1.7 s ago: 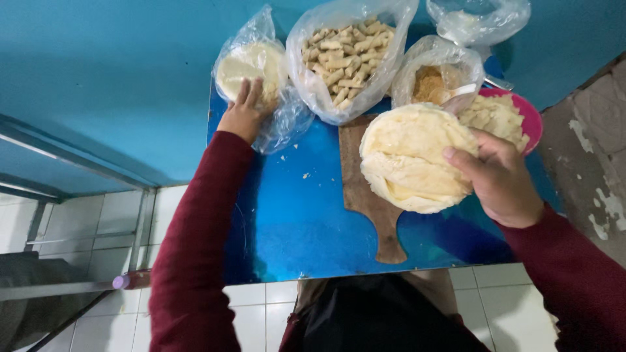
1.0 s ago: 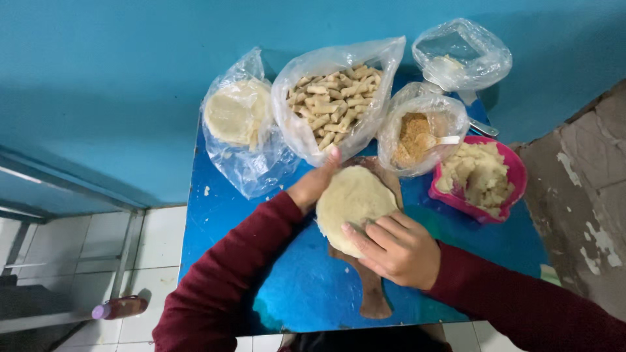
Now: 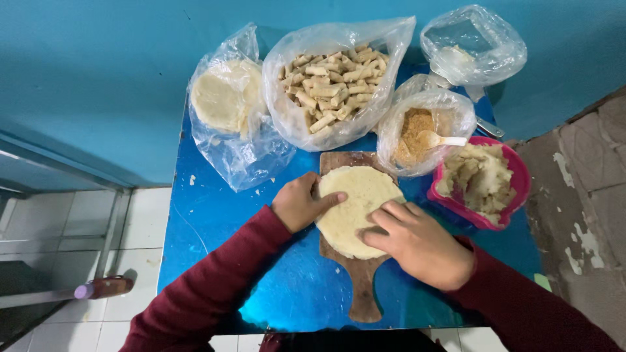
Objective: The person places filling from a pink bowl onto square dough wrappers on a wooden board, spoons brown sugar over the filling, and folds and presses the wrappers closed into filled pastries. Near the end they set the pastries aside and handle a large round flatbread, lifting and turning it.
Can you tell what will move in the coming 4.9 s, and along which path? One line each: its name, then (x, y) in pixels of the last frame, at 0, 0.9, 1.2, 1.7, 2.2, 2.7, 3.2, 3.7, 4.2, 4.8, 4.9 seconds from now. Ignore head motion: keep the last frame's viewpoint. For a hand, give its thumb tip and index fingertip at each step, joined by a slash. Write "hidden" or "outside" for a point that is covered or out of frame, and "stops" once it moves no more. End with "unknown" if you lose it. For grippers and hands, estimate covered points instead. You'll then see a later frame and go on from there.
stack of round dough wrappers: (359, 211) (369, 222) (360, 199) (360, 205) (361, 205) (362, 210) (359, 221) (323, 249) (272, 245) (293, 238) (304, 240)
thin round dough wrapper: hidden hidden hidden (322, 179) (329, 185) (337, 184) (352, 199) (384, 213) (389, 234) (370, 232) (371, 234)
left hand: (344, 198)/(318, 188) (345, 198)/(346, 193) (324, 199)/(339, 174) (336, 226)/(344, 185) (338, 221)/(339, 183) (362, 231)/(342, 183) (354, 227)/(337, 192) (304, 268)/(292, 225) (256, 274)/(251, 239) (275, 271)/(273, 236) (287, 269)/(282, 235)
right hand: (385, 247)/(361, 234) (364, 238)/(372, 222) (360, 237)/(364, 217) (365, 231)/(365, 222) (365, 234)/(367, 223) (374, 228)/(373, 218) (389, 204)/(390, 207) (438, 163)/(429, 170) (411, 171)/(401, 178) (382, 198)/(381, 170) (385, 203)/(384, 168)

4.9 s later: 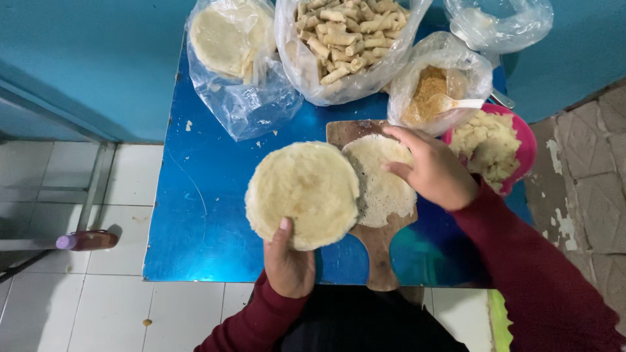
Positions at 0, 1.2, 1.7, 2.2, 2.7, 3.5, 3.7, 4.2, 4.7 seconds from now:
stack of round dough wrappers: (302, 195) (281, 192) (335, 194) (334, 200) (334, 201) (337, 203) (343, 209) (342, 213) (344, 215)
thin round dough wrapper: (379, 180) (376, 158) stops
thin round dough wrapper: hidden hidden hidden hidden hidden (338, 198) (346, 194) (349, 193) (353, 190)
left hand: (285, 221)/(280, 189) (259, 219)/(265, 194) (310, 229)/(313, 192) (339, 237)/(313, 201) (339, 241)/(310, 201) (344, 241)/(315, 200) (345, 245)/(320, 201) (335, 230)/(322, 200) (328, 225)/(320, 194)
right hand: (387, 164)/(390, 127) (356, 203)/(355, 188) (348, 239)/(345, 218) (352, 234)/(348, 223) (354, 226)/(353, 218) (356, 234)/(346, 220) (358, 223)/(345, 211) (354, 223)/(343, 209) (353, 217)/(350, 208)

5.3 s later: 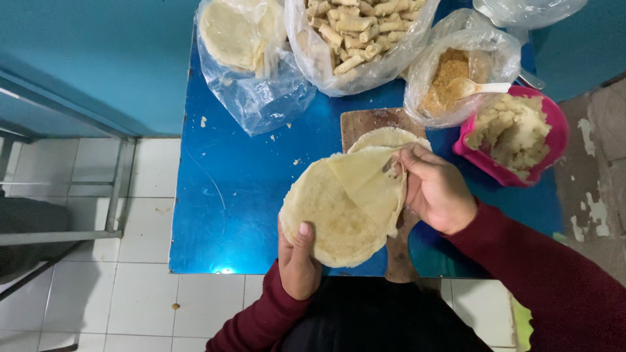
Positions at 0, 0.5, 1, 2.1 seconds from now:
stack of round dough wrappers: (337, 211) (328, 212) (333, 208) (310, 202)
thin round dough wrapper: (372, 184) (370, 194) (370, 196) (387, 192)
left hand: (305, 225)/(305, 193) (315, 237)/(303, 204) (324, 233)/(314, 203) (277, 216)/(274, 186)
right hand: (407, 150)/(390, 150) (371, 195)/(375, 189) (375, 202)/(386, 200) (410, 167)/(390, 169)

